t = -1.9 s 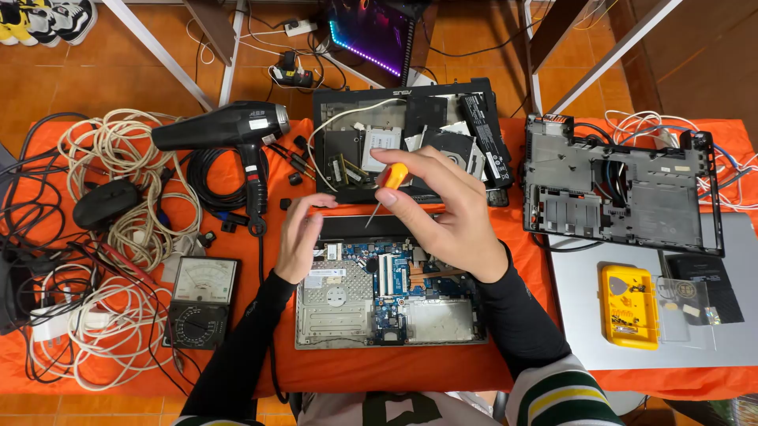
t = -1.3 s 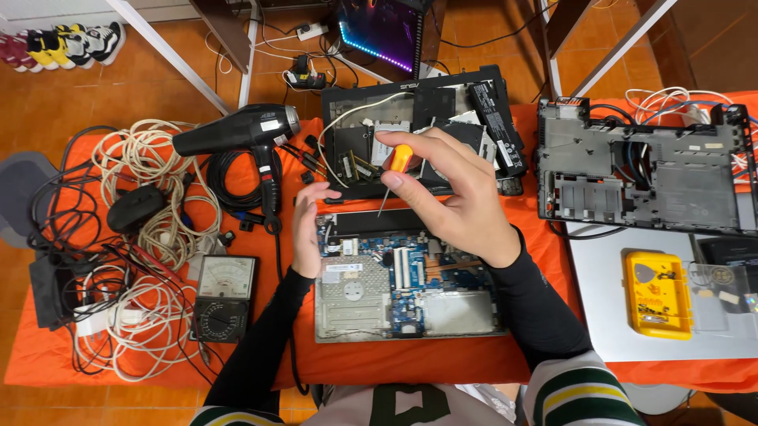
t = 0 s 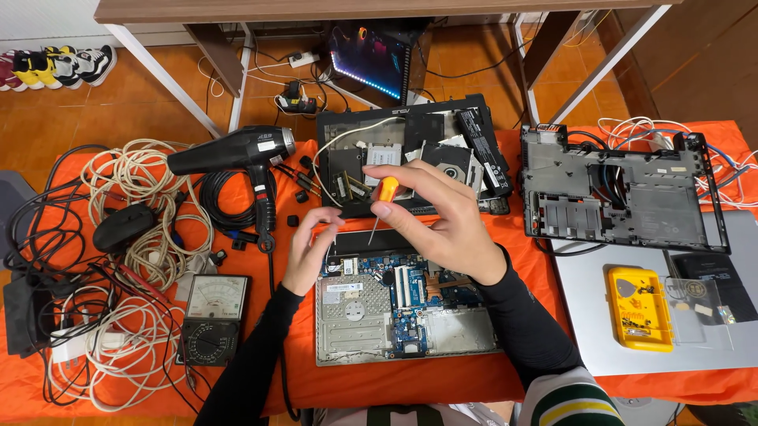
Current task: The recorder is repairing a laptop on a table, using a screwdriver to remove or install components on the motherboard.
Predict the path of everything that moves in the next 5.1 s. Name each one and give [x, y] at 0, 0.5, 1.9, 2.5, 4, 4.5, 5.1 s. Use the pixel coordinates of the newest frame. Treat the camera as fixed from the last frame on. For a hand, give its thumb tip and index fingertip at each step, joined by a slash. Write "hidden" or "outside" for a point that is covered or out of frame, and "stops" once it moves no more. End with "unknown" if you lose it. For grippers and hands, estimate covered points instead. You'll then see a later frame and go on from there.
yellow and red handled screwdriver: [384, 201] [400, 188] [498, 306] [506, 331] [485, 209] [414, 223] [416, 217]
left hand: [334, 228]/[338, 215] [371, 292]/[372, 250] [375, 270]/[376, 253] [376, 268]/[377, 254] [372, 270]/[369, 251] stops
right hand: [376, 212]/[372, 171] [396, 193]/[392, 154] [469, 345]/[488, 287] [469, 356]/[491, 305] [472, 210]/[479, 200] [410, 230]/[410, 195] [413, 226]/[411, 191]

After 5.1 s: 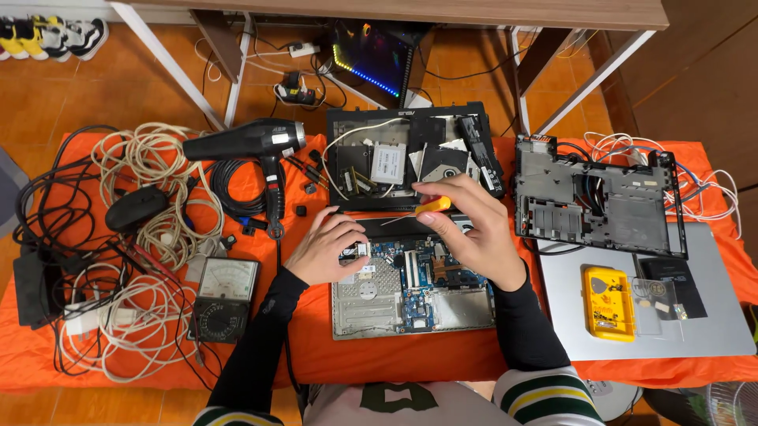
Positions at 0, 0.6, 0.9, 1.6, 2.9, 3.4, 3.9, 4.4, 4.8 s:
left hand: [366, 261]/[361, 245] [366, 261]/[361, 243] [366, 261]/[362, 244] [366, 262]/[361, 246] [318, 240]/[315, 223] [319, 241]/[316, 224] [326, 251]/[329, 230] [336, 248]/[342, 231] [328, 239]/[340, 227]
right hand: [420, 217]/[420, 186] [409, 225]/[407, 195] [408, 221]/[404, 192] [412, 208]/[406, 170] [414, 204]/[412, 162] [414, 199]/[413, 159] [407, 204]/[399, 169] [420, 205]/[414, 172] [422, 214]/[418, 184]

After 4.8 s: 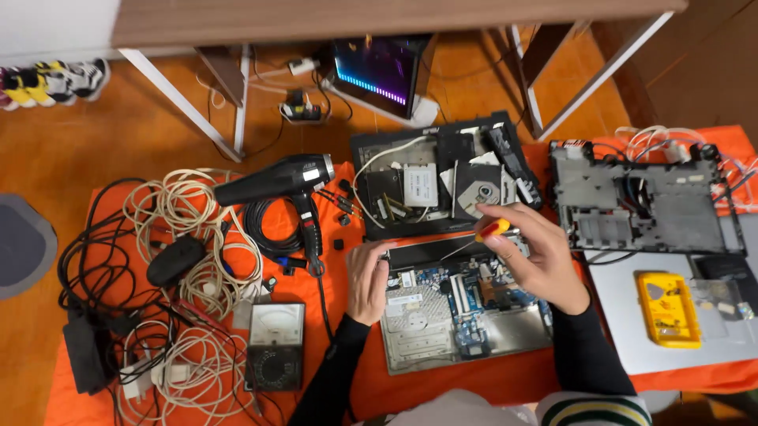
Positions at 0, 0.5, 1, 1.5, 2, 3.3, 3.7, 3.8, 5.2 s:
yellow and red handled screwdriver: [483, 235] [491, 246] [503, 266] [509, 253] [478, 249] [448, 271] [448, 267] [448, 266] [430, 287]
left hand: [384, 261]/[391, 246] [374, 251]/[382, 238] [392, 249]/[395, 237] [405, 265]/[404, 253] [412, 288]/[416, 271] [410, 294]/[409, 284] [410, 292]/[408, 282] [410, 292]/[409, 282] [413, 297]/[405, 276]
right hand: [488, 236]/[480, 206] [493, 251]/[489, 218] [503, 269]/[493, 236] [510, 256]/[505, 229] [482, 249]/[479, 236] [448, 276]/[447, 263] [450, 271]/[448, 259] [449, 271]/[447, 259] [429, 301]/[417, 283]

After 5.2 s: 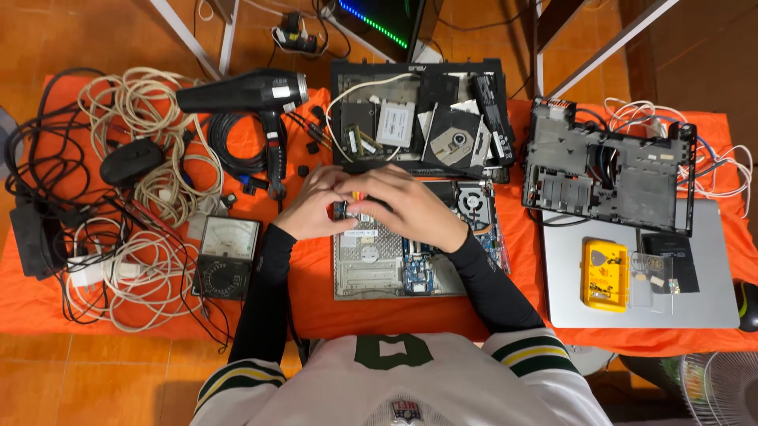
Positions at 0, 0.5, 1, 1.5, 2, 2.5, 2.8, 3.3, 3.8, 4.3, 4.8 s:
left hand: [354, 225]/[351, 204] [356, 215]/[357, 195] [358, 215]/[354, 197] [359, 208]/[351, 195] [353, 214]/[350, 209] [355, 214]/[350, 205] [354, 213]/[347, 207] [345, 218]/[352, 199] stops
right hand: [352, 211]/[344, 191] [353, 213]/[340, 198] [360, 216]/[334, 201] [355, 211]/[335, 194] [345, 195]/[337, 178] [338, 211]/[332, 190] [345, 213]/[340, 204] [344, 225]/[322, 212] [350, 228]/[331, 207] [350, 230]/[331, 208] [354, 228]/[332, 214]

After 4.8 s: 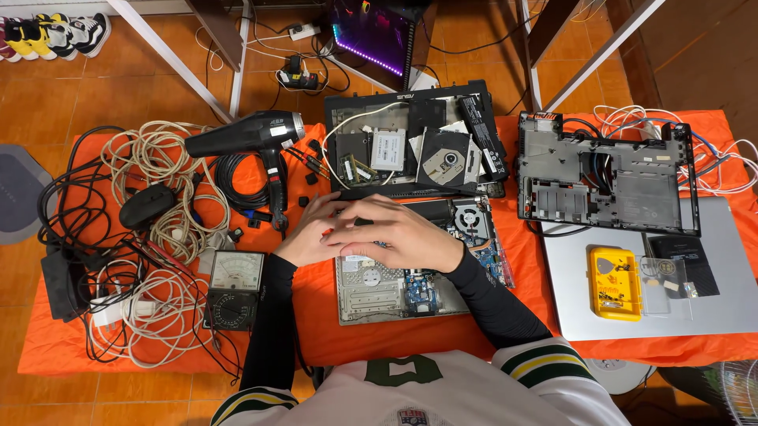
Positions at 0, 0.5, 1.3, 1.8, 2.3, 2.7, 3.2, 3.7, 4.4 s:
right hand: [351, 255]/[329, 243] [356, 241]/[326, 229] [354, 252]/[331, 241] [357, 248]/[332, 237] [351, 251]/[331, 237] [353, 246]/[326, 230] [352, 245]/[328, 232] [353, 248]/[330, 233] [363, 245]/[333, 239]

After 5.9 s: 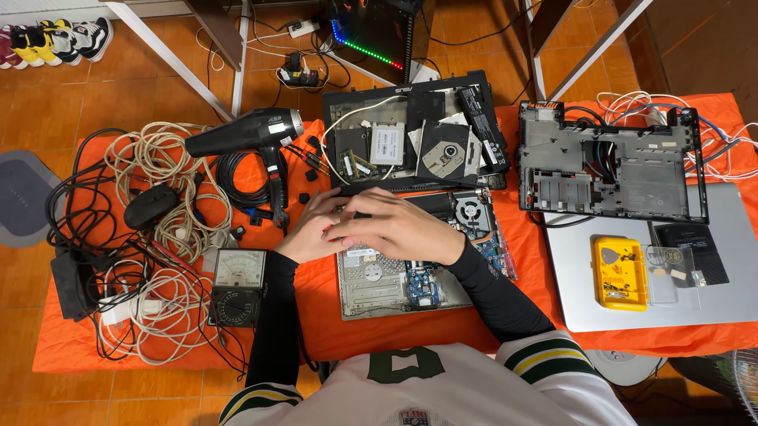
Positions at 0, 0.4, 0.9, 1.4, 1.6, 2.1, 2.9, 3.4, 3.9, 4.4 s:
yellow and red handled screwdriver: hidden hidden [350, 231] hidden hidden hidden hidden hidden [343, 222] [340, 219]
right hand: [358, 247]/[332, 236] [355, 247]/[331, 235] [352, 246]/[328, 227] [349, 247]/[328, 230] [352, 241]/[327, 230] [345, 236]/[325, 224] [349, 241]/[328, 226] [349, 243]/[326, 224] [341, 235]/[325, 215] [342, 230]/[325, 211]

